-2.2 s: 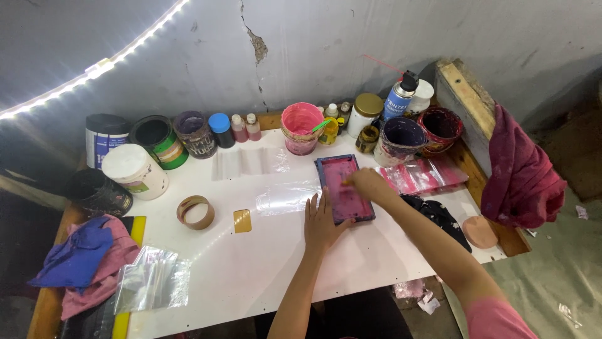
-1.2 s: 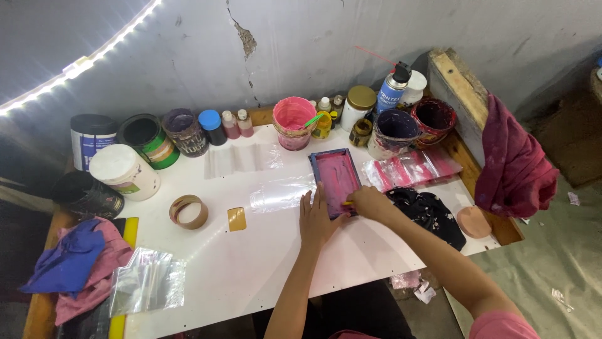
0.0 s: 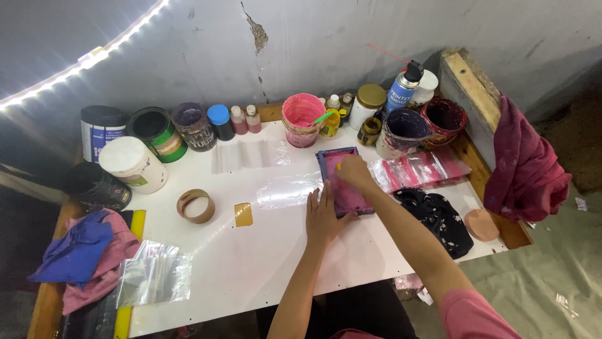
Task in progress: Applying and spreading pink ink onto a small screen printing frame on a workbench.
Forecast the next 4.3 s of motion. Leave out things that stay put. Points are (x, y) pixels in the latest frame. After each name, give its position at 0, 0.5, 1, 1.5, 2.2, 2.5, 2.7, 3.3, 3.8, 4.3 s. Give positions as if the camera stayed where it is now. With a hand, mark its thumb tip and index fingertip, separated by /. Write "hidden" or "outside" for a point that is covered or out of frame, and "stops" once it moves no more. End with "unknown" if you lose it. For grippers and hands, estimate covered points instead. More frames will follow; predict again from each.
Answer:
small yellow squeegee: (339, 167) (337, 164) (336, 162) (341, 181) (345, 199) (346, 199) (344, 173) (346, 184) (354, 199) (343, 169)
left hand: (358, 216)/(329, 184) (358, 216)/(330, 184) (357, 215)/(331, 184) (355, 214)/(331, 183) (334, 187)/(326, 170) (331, 183)/(327, 168) stops
right hand: (336, 168)/(345, 169) (340, 163)/(347, 164) (339, 164)/(332, 161) (345, 184)/(341, 183) (351, 199)/(346, 201) (351, 201)/(347, 202) (348, 176)/(344, 173) (348, 184)/(342, 182) (357, 202)/(353, 201) (348, 171)/(341, 168)

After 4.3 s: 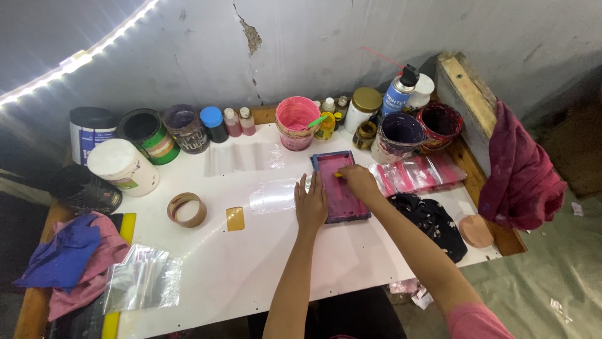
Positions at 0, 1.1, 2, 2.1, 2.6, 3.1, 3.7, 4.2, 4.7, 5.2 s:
small yellow squeegee: (339, 174) (335, 180) (334, 171) (334, 176) (340, 206) (334, 160) (345, 196) (350, 213) (356, 213) (360, 212)
left hand: (323, 189)/(320, 172) (324, 190)/(320, 174) (323, 190)/(320, 174) (323, 190)/(320, 174) (323, 189)/(320, 174) (323, 190)/(319, 174) (323, 190)/(319, 174) (323, 189)/(320, 174) (307, 200)/(305, 185) (319, 210)/(309, 196)
right hand: (344, 176)/(337, 173) (331, 182)/(339, 186) (338, 173)/(331, 169) (339, 177)/(333, 175) (347, 208)/(341, 207) (339, 163)/(334, 163) (351, 195)/(343, 195) (355, 213)/(352, 213) (357, 201)/(356, 196) (359, 195)/(363, 192)

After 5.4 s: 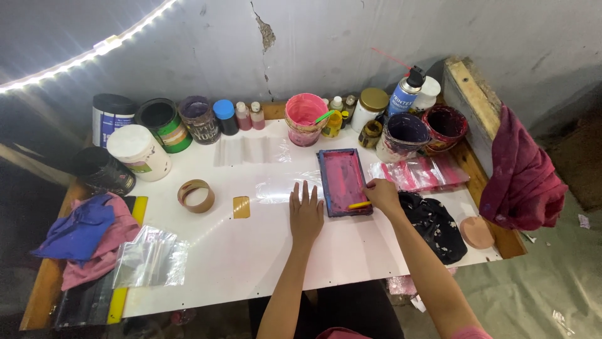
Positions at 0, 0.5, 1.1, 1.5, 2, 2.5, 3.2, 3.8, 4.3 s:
small screen printing frame with pink ink: (344, 183) (344, 183) (345, 181) (347, 181) (348, 181) (340, 177) (318, 186) stops
small yellow squeegee: (359, 204) (359, 204) (359, 204) (359, 204) (359, 204) (356, 203) (331, 212) (336, 205) (336, 204)
left hand: (323, 200)/(316, 187) (322, 201)/(315, 189) (322, 200)/(316, 190) (322, 200)/(316, 190) (322, 200)/(316, 190) (307, 196)/(305, 185) (302, 205)/(294, 197) (306, 203)/(300, 195) (305, 202)/(299, 194)
right hand: (362, 189)/(367, 188) (362, 188)/(367, 187) (362, 186)/(367, 185) (363, 187)/(367, 186) (363, 186)/(368, 186) (357, 185)/(362, 184) (342, 198)/(340, 195) (350, 217)/(354, 192) (345, 218)/(350, 192)

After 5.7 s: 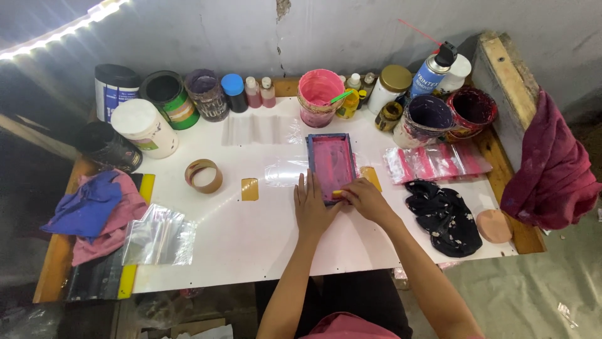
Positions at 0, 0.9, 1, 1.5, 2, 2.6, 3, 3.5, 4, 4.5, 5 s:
small yellow squeegee: (340, 193) (335, 161) (333, 161) (334, 154) (334, 149) (319, 155) (320, 149) (320, 141) (322, 158) (329, 189) (324, 151)
right hand: (342, 192)/(339, 191) (335, 165)/(338, 170) (332, 164)/(338, 172) (328, 155)/(340, 162) (328, 149)/(342, 157) (318, 160)/(325, 161) (317, 150)/(325, 157) (319, 146)/(325, 150) (327, 162)/(325, 159) (336, 194)/(330, 190) (330, 153)/(325, 151)

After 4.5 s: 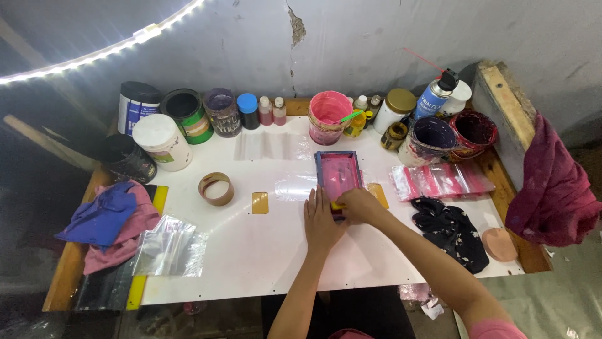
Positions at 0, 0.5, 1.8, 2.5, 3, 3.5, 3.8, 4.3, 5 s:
small yellow squeegee: (337, 205) (332, 168) hidden (328, 174) (330, 167) (332, 160) (331, 171) (334, 195) (338, 201)
left hand: (354, 221)/(325, 190) (356, 217)/(325, 189) (356, 217)/(325, 188) (355, 218)/(325, 188) (356, 216)/(326, 190) (357, 217)/(326, 188) (359, 220)/(325, 189) (357, 221)/(324, 190) (328, 191)/(324, 176)
right hand: (344, 211)/(338, 207) (338, 170)/(332, 168) (339, 175)/(343, 177) (324, 177)/(335, 175) (334, 163)/(341, 165) (338, 162)/(336, 162) (338, 173)/(332, 171) (337, 198)/(335, 195) (343, 201)/(340, 202)

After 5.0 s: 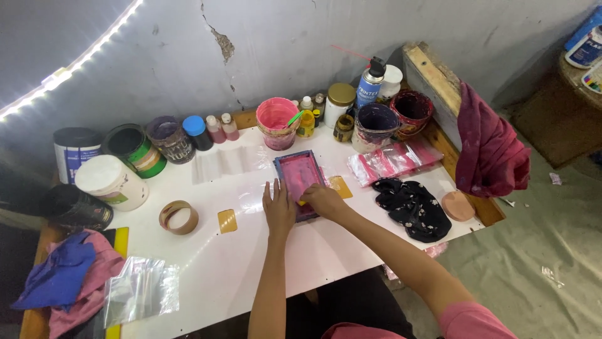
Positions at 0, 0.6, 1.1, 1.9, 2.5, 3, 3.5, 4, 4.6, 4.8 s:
small yellow squeegee: (303, 202) (301, 176) (294, 181) (298, 168) (308, 196) (300, 179) (293, 164) (290, 157) (300, 193) (305, 203)
right hand: (306, 200)/(305, 202) (302, 179)/(297, 175) (301, 179)/(290, 180) (303, 169)/(298, 169) (315, 198)/(311, 198) (295, 186)/(299, 187) (295, 167)/(299, 168) (292, 160)/(293, 159) (304, 196)/(301, 196) (308, 204)/(305, 204)

